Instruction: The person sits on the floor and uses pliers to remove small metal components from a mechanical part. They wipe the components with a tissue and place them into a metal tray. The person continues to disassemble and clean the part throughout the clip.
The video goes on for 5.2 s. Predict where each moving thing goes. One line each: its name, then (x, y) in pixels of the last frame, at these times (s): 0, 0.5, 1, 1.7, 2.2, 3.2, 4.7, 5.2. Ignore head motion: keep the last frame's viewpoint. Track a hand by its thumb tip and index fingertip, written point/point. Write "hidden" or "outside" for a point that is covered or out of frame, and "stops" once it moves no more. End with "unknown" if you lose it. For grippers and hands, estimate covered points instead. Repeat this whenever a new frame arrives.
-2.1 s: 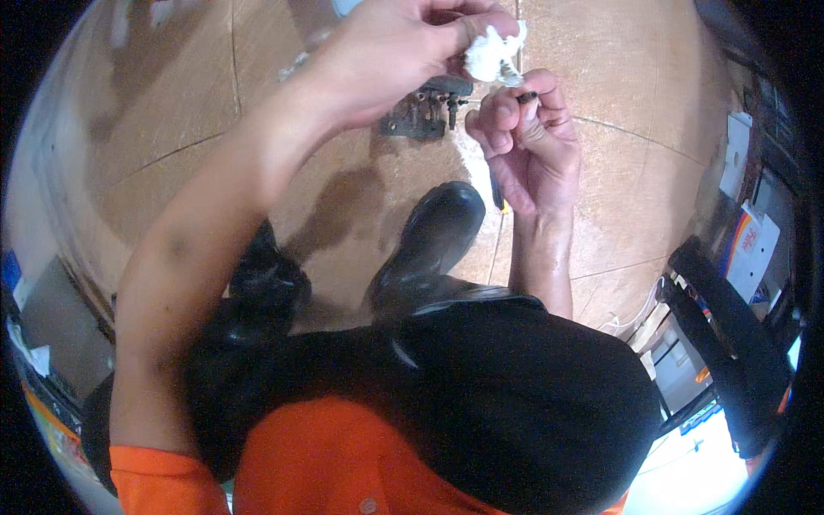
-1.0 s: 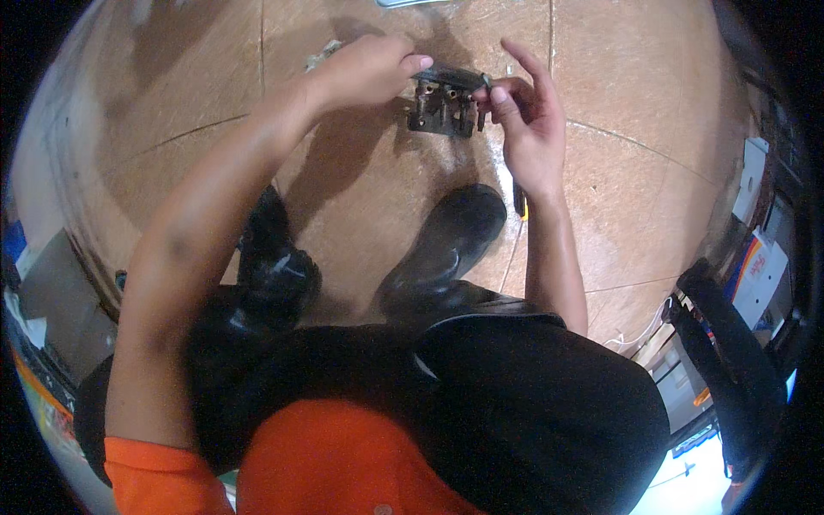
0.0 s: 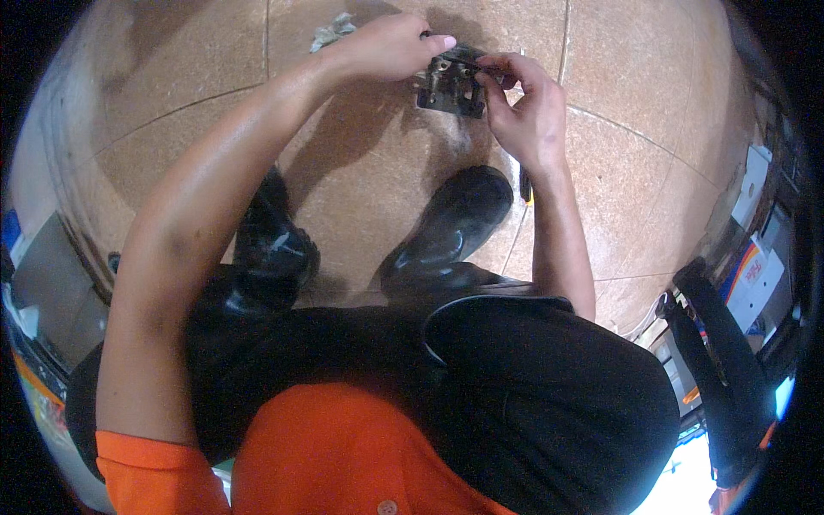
black and orange pliers: (525, 185) (525, 185) (525, 185) (525, 185) (525, 185) (525, 185) (533, 90) (539, 95)
left hand: (456, 45)/(420, 54) (455, 43)/(421, 52) (456, 42)/(423, 57) (454, 42)/(424, 53) (454, 42)/(423, 51) (454, 40)/(424, 50) (466, 46)/(436, 45) (467, 47)/(434, 43)
right hand: (489, 78)/(483, 64) (488, 79)/(481, 69) (480, 76)/(488, 62) (476, 72)/(485, 70) (469, 76)/(479, 67) (473, 77)/(474, 67) (606, 135)/(577, 101) (601, 137)/(583, 105)

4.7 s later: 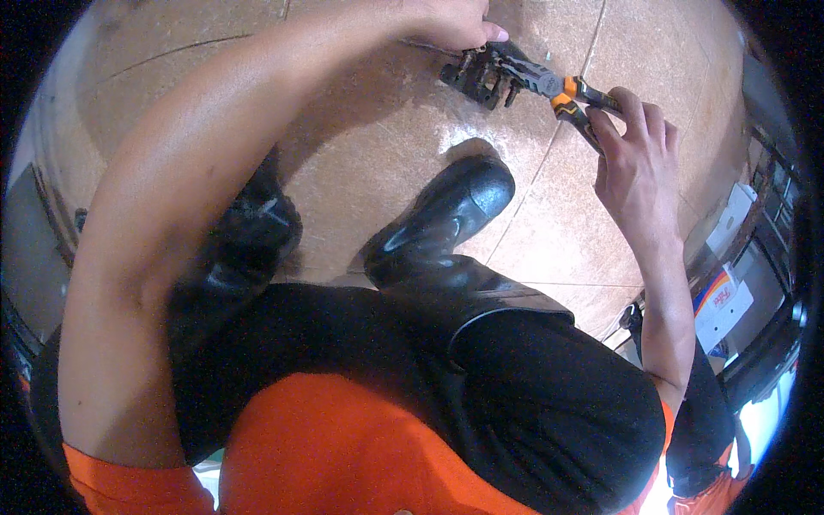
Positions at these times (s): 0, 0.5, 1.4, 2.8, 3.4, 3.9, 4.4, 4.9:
dark metal valve manifold: (487, 73) (484, 76) (483, 77) (490, 76) (511, 78) stops
black and orange pliers: (564, 93) (569, 99) (563, 104) (563, 107) (561, 133) (588, 138) stops
crumpled white tissue: hidden hidden hidden hidden outside (580, 79) (574, 96) (630, 54)
left hand: (500, 36)/(466, 29) (503, 37)/(467, 27) (507, 50)/(483, 38) (511, 46)/(484, 35) outside outside outside (622, 26)/(614, 21)
right hand: (619, 149)/(599, 112) (616, 150)/(603, 117) (619, 153)/(603, 121) (608, 169)/(597, 143) (541, 169)/(564, 155) (585, 95)/(586, 91) (582, 107)/(581, 109) (634, 69)/(630, 70)

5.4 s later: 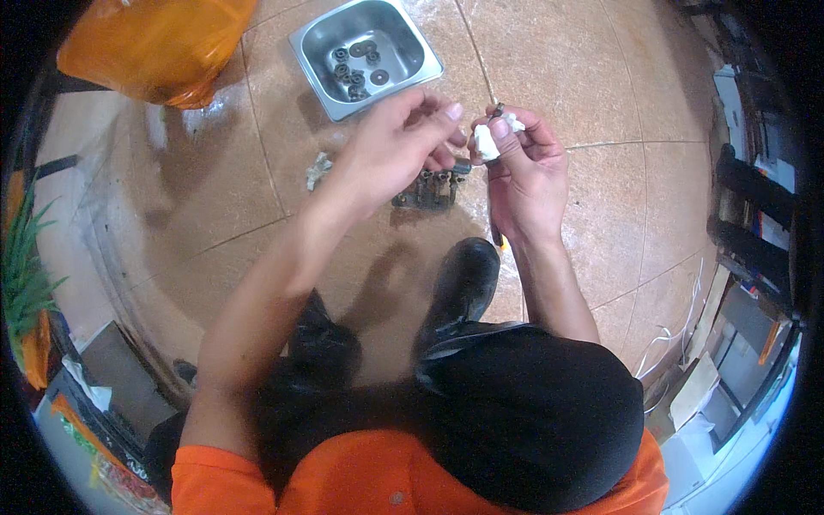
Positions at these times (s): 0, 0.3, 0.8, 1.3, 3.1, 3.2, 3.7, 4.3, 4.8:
crumpled white tissue: (492, 136) (482, 126) (454, 111) (477, 124) hidden hidden hidden hidden hidden
small dark metal nozzle: (497, 109) (503, 116) (540, 122) hidden hidden hidden hidden hidden hidden
left hand: (474, 123)/(464, 127) (471, 138)/(458, 141) (436, 106)/(432, 105) (466, 118)/(468, 105) unknown
right hand: (492, 125)/(494, 110) (511, 121)/(512, 108) (538, 125)/(546, 115) (487, 115)/(488, 105) unknown

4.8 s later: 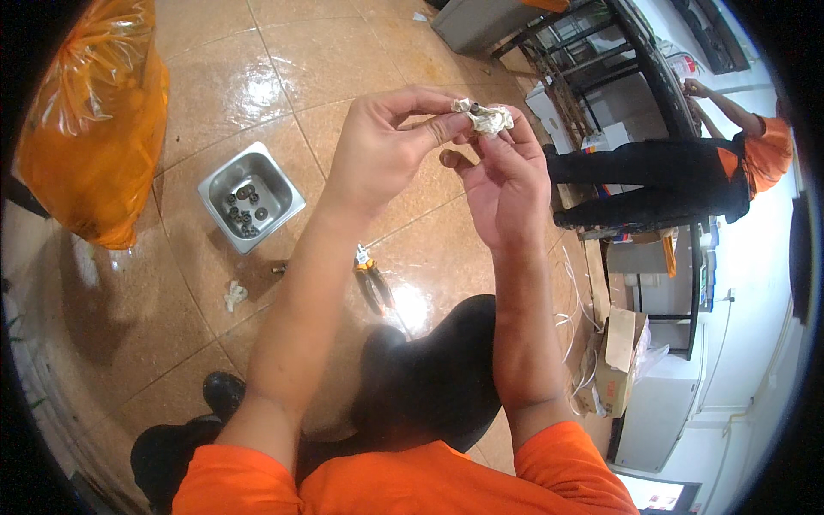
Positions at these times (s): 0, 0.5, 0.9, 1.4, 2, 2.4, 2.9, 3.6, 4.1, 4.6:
crumpled white tissue: (489, 118) (473, 114) (463, 117) (464, 112) (450, 99) (472, 125) (449, 103) (404, 82) (404, 90) (458, 129)
small dark metal nozzle: (472, 108) (475, 110) (477, 112) (481, 113) (492, 112) (489, 116) (495, 115) (505, 277) (495, 199) (477, 149)
left hand: (459, 123)/(466, 105) (460, 116)/(464, 104) (453, 115)/(465, 101) (446, 101)/(452, 99) (412, 82)/(417, 72) (457, 109)/(451, 95) (419, 80)/(420, 71) (378, 71)/(381, 63) (376, 75)/(380, 63) (459, 125)/(463, 122)
right hand: (487, 127)/(486, 113) (481, 126)/(495, 116) (483, 122)/(487, 113) (492, 120)/(494, 110) (512, 119)/(507, 105) (501, 123)/(499, 107) (517, 121)/(508, 113) (509, 281)/(580, 214) (496, 215)/(531, 203) (473, 135)/(475, 136)

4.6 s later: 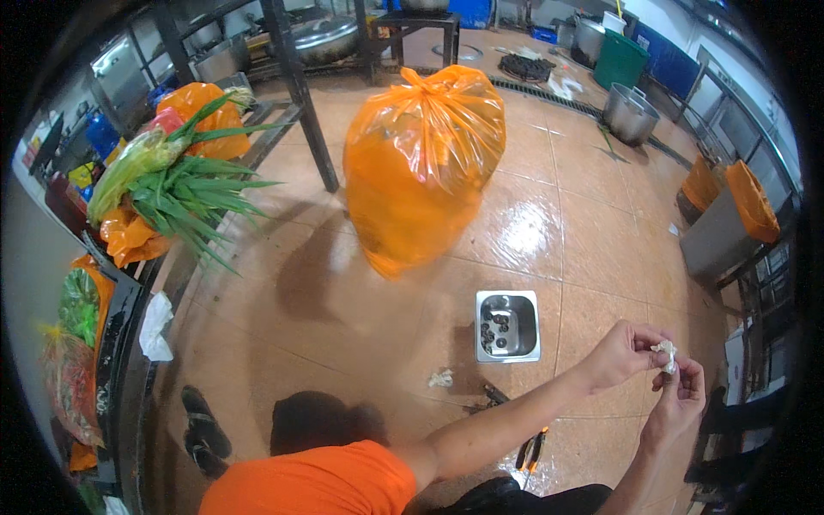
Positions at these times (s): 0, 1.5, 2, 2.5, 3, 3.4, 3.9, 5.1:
dark metal valve manifold: (489, 399) (489, 399) (489, 399) (489, 399) (489, 399) (489, 399) (501, 407) (504, 408)
crumpled white tissue: (666, 355) (581, 263) (429, 322) stops
small dark metal nozzle: (669, 375) (666, 369) (603, 389) (555, 398) (520, 403) hidden hidden hidden
left hand: (668, 354)/(671, 352) (587, 266)/(576, 280) (453, 273)/(446, 270) (486, 299)/(483, 289) (482, 255)/(484, 251) (481, 391)/(483, 385) (494, 396)/(489, 395) (496, 395)/(487, 395)
right hand: (672, 363)/(673, 364) (668, 379)/(671, 364) (630, 416)/(632, 404) (541, 432)/(545, 427) (523, 407)/(523, 402) (513, 416)/(512, 409) stops

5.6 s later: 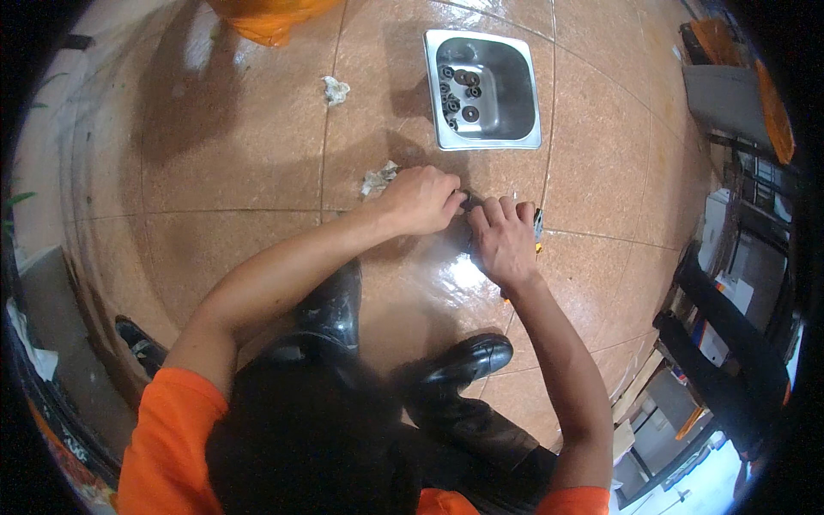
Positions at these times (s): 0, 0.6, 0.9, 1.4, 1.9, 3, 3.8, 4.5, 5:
dark metal valve manifold: (469, 216) (476, 224) (480, 225) (472, 224) (454, 238) (451, 241) (485, 219) (429, 227) (430, 239)
black and orange pliers: (537, 232) (528, 247) (538, 250) (536, 243) (531, 238) (525, 240) (572, 279) (529, 364) (556, 336)
left hand: (459, 199)/(444, 199) (465, 192)/(454, 198) (473, 192)/(470, 205) (493, 186)/(474, 203) (495, 194)/(466, 214) (496, 197)/(465, 206) (529, 183)/(508, 189) (451, 172)/(436, 187) (432, 177)/(448, 195)
right hand: (479, 232)/(479, 222) (510, 269)/(537, 263) (532, 290)/(535, 283) (573, 275)/(572, 253) (572, 271)/(567, 243) (569, 278)/(561, 252) (562, 327)/(554, 298) (496, 412)/(489, 371) (504, 389)/(504, 367)

